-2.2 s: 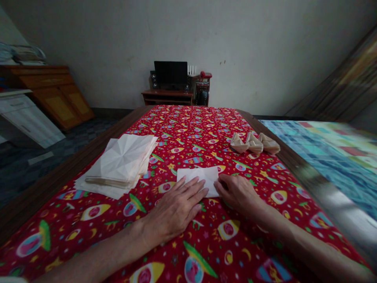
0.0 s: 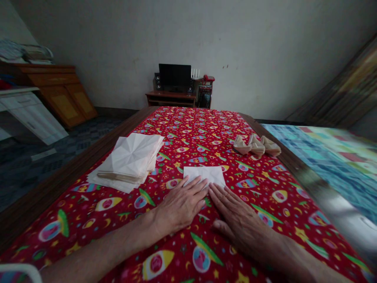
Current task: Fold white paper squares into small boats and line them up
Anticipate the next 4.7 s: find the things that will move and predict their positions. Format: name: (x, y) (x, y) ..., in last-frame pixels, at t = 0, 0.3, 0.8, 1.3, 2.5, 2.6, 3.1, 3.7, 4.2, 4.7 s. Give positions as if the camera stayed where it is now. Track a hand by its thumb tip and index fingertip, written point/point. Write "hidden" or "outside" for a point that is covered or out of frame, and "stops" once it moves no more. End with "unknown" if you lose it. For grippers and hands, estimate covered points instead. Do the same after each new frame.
white paper square: (204, 178) (204, 180) (204, 181) (203, 177) (208, 201) (209, 198) (209, 189) stops
left hand: (203, 202)/(211, 189) (193, 203)/(201, 191) (179, 205)/(189, 192) (192, 179)/(191, 185) (195, 205)/(203, 205) (196, 206)/(203, 206) (195, 191)/(195, 195) (194, 187)/(199, 176) (201, 197)/(212, 193) (204, 208)/(217, 198)
right hand: (214, 223)/(208, 192) (222, 221)/(215, 196) (229, 215)/(221, 196) (202, 195)/(198, 193) (223, 204)/(217, 202) (225, 208)/(218, 206) (224, 199)/(224, 207) (220, 193)/(228, 204) stops

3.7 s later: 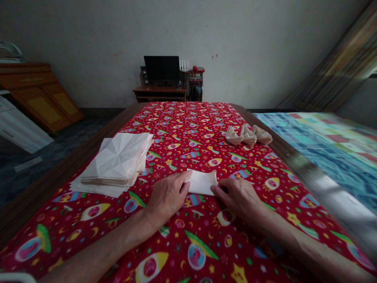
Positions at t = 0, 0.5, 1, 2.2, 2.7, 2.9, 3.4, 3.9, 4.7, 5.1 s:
white paper square: (201, 182) (204, 182) (203, 181) (201, 182) (204, 183) (203, 183) (202, 182) (205, 170) (202, 180) (203, 181)
left hand: (187, 183)/(192, 172) (194, 193)/(205, 187) (199, 204)/(211, 192) (184, 209)/(194, 193) (201, 199)/(206, 184) (198, 194)/(201, 177) (189, 189)/(196, 173) (185, 180)/(188, 155) (196, 197)/(195, 203) (192, 193)/(187, 200)
right hand: (214, 187)/(223, 197) (214, 186)/(223, 196) (213, 187)/(223, 196) (222, 223)/(212, 199) (216, 197)/(207, 186) (215, 185)/(209, 177) (214, 190)/(222, 190) (222, 178)/(223, 182) (216, 197)/(215, 202) (216, 195)/(215, 199)

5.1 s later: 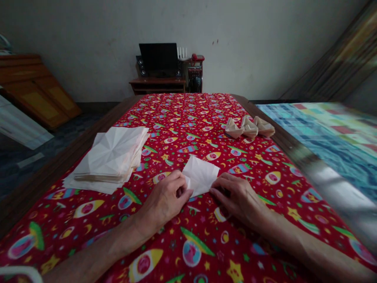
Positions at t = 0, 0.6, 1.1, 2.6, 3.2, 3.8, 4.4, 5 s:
white paper square: (200, 176) (199, 176) (199, 176) (198, 177) (197, 178) (198, 178) (205, 185) (198, 182)
left hand: (188, 189)/(183, 196) (187, 190)/(182, 196) (187, 190)/(183, 196) (175, 207)/(200, 194) (159, 214)/(187, 202) (185, 198)/(189, 198) (185, 198)/(198, 193) (182, 205)/(198, 200)
right hand: (213, 191)/(212, 194) (216, 209)/(208, 199) (217, 208)/(206, 196) (219, 203)/(212, 204) (218, 201)/(214, 205) (213, 170)/(209, 161) (228, 203)/(216, 195) (214, 194)/(211, 199)

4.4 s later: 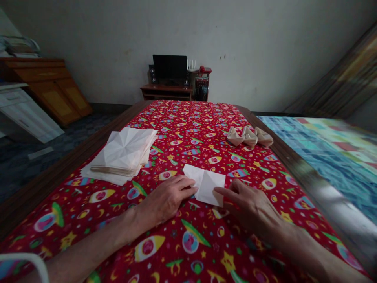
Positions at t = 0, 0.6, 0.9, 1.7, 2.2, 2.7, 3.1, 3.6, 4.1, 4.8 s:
white paper square: (205, 185) (199, 181) (197, 180) (197, 179) (200, 178) (201, 179) (203, 179) (203, 182) stops
left hand: (186, 195)/(199, 192) (183, 201)/(198, 198) (182, 202)/(199, 200) (188, 205)/(205, 197) (188, 204)/(205, 197) (187, 204)/(205, 195) (187, 203)/(205, 197) (198, 191)/(206, 183) (196, 181)/(202, 163) (194, 180)/(196, 168)
right hand: (225, 202)/(215, 194) (213, 192)/(210, 197) (206, 183)/(212, 190) (207, 185)/(210, 185) (212, 196)/(206, 191) (219, 216)/(209, 193) (221, 206)/(213, 193) (213, 185)/(216, 183) (215, 185)/(218, 179) (216, 184)/(219, 182)

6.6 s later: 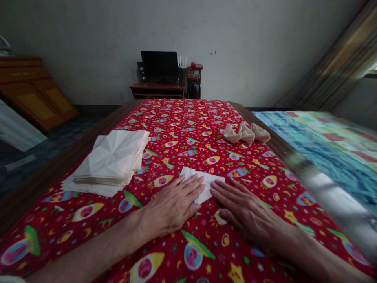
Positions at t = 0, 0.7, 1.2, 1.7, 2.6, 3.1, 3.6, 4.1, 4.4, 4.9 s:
white paper square: (204, 184) (201, 185) (203, 185) (202, 179) (198, 179) (197, 178) (199, 178) (198, 176) (197, 173) (199, 178)
left hand: (199, 206)/(208, 188) (186, 178)/(187, 177) (193, 181)/(190, 171) (192, 171)/(188, 173) (184, 187)/(183, 191) (183, 177)/(177, 184) (187, 180)/(193, 174) (200, 204)/(210, 187) (202, 206)/(209, 188) (182, 201)/(190, 186)
right hand: (222, 212)/(209, 192) (218, 193)/(220, 196) (216, 187)/(214, 172) (217, 180)/(214, 178) (216, 191)/(213, 195) (215, 181)/(219, 186) (213, 181)/(221, 186) (215, 181)/(216, 178) (211, 200)/(197, 181) (220, 214)/(210, 189)

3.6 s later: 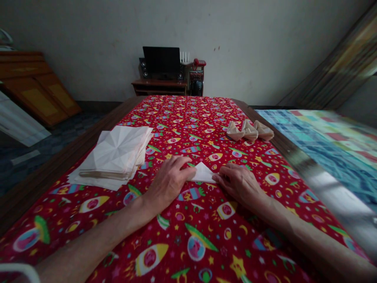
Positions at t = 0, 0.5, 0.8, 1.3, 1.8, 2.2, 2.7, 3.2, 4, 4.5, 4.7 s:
white paper square: (201, 174) (201, 172) (200, 169) (201, 174) (197, 173) (194, 172) (193, 162) (196, 161) (201, 172) (199, 178) (200, 179)
left hand: (190, 176)/(196, 170) (203, 199)/(213, 183) (205, 201)/(212, 184) (185, 196)/(193, 181) (174, 184)/(180, 175) (170, 183)/(179, 169) (194, 171)/(191, 159) (195, 171)/(197, 159) (195, 169)/(202, 166) (192, 176)/(201, 173) (192, 177)/(200, 176)
right hand: (215, 177)/(223, 182) (218, 177)/(218, 175) (213, 195)/(200, 177) (222, 209)/(213, 185) (205, 189)/(204, 182) (206, 177)/(204, 179) (206, 171)/(208, 175) (207, 169)/(208, 172) (205, 167)/(205, 168) (209, 175)/(205, 175) (211, 180)/(205, 177)

